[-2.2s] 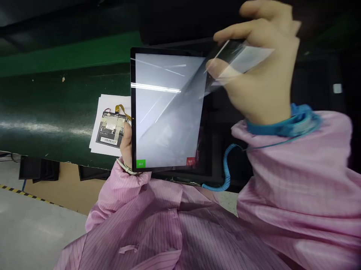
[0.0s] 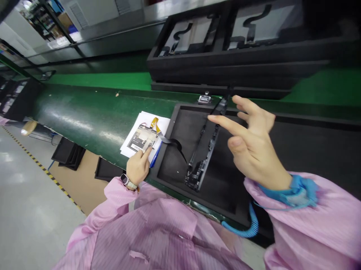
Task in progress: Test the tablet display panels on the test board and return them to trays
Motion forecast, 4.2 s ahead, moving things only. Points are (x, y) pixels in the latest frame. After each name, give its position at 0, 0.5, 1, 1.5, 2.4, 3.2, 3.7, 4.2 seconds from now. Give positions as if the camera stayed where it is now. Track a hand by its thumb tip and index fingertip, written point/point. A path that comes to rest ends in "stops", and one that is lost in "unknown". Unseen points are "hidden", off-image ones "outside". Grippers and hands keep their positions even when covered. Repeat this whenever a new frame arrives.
tablet display panel: (208, 143) (208, 150) (209, 155) (197, 150) (197, 150) (209, 143) (326, 42) (275, 64)
black foam tray: (271, 161) (271, 161) (271, 161) (271, 161) (271, 161) (271, 161) (271, 161) (269, 177)
left hand: (146, 157)/(151, 148) (165, 171)/(168, 160) (164, 173)/(169, 162) (159, 133)/(159, 136) (136, 121)/(126, 110) (173, 151)/(165, 132) (163, 155)/(158, 143) (159, 162)/(155, 152)

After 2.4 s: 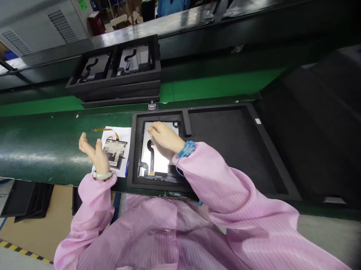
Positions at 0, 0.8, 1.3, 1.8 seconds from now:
tablet display panel: (160, 151) (163, 143) (200, 70) (183, 83)
black foam tray: (209, 150) (209, 150) (209, 150) (196, 155)
left hand: (100, 141)/(88, 133) (139, 158)/(130, 144) (132, 164)/(125, 155) (131, 172)/(127, 164)
right hand: (149, 129)/(146, 134) (176, 110)/(175, 114) (234, 55)/(219, 76) (200, 91)/(203, 89)

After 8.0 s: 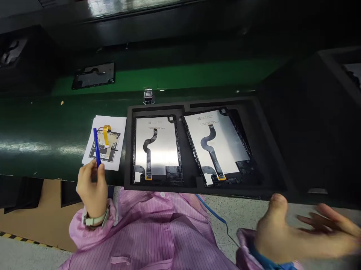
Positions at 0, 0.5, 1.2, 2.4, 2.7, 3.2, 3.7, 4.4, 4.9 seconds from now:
blue pen: (97, 148) (137, 161) (134, 160) (277, 195) (189, 177) (180, 181) (246, 188) (287, 176) (185, 181)
blue pen cap: hidden hidden hidden (149, 218) (135, 168) (134, 169) hidden hidden hidden
left hand: (110, 165)/(108, 162) (137, 177)/(138, 171) (134, 174)/(134, 167) (147, 205)/(151, 225) (134, 172)/(138, 162) (134, 171)/(138, 163) (154, 178)/(145, 169) (153, 175)/(141, 165) (144, 178)/(134, 168)

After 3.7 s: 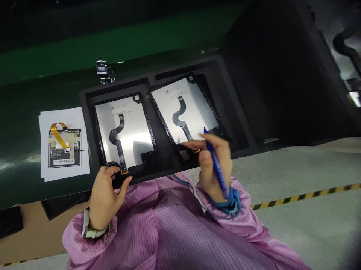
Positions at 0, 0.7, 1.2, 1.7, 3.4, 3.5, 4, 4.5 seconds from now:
tablet display panel: (124, 133) (124, 133) (124, 133) (125, 136) hidden hidden (72, 142) (115, 133)
blue pen: (215, 163) (247, 138) (161, 169) (171, 186) (137, 173) (134, 174) (131, 176) (236, 142)
left hand: (130, 176)/(118, 169) (128, 172)/(113, 165) (119, 178)/(105, 171) (125, 181)/(107, 172) unknown
right hand: (204, 147)/(200, 137) (212, 131)/(221, 144) (154, 162)/(154, 157) (154, 177)/(157, 167) (121, 169)/(117, 173) (114, 172)/(119, 179) (109, 175)/(117, 183) (215, 139)/(211, 125)

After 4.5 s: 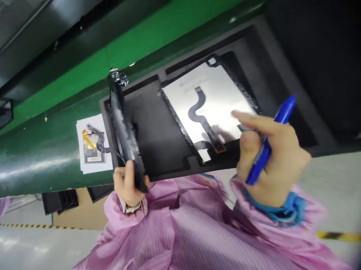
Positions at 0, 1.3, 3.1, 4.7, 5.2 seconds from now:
tablet display panel: (126, 135) (134, 135) stops
tablet display panel: (209, 109) (196, 103) hidden (228, 108) (226, 113)
blue pen: (271, 141) (272, 202) (316, 185) (360, 169) (347, 181)
blue pen cap: hidden hidden hidden (196, 127) (187, 136)
right hand: (238, 137)/(233, 120) (227, 201)/(227, 169) (269, 207)/(278, 135) (296, 141)/(323, 117) (295, 158)/(319, 125)

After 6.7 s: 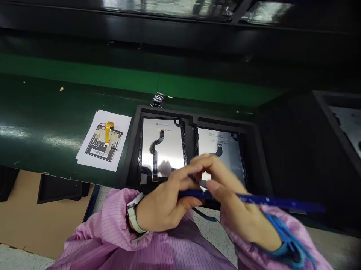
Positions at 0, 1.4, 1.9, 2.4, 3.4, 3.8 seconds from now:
orange test board flex cable: (108, 132) (104, 133) (106, 108) (113, 119) (127, 141) (128, 141)
left hand: (200, 202)/(200, 163) (91, 135)/(104, 123) (110, 115)/(111, 116) (115, 122)/(118, 125) (132, 138)/(124, 146) (130, 137)/(125, 146)
right hand: (210, 175)/(196, 179) (174, 164)/(173, 147) (148, 128)/(152, 126) (145, 125)/(133, 137) (132, 141)/(137, 144) (133, 141)/(138, 144)

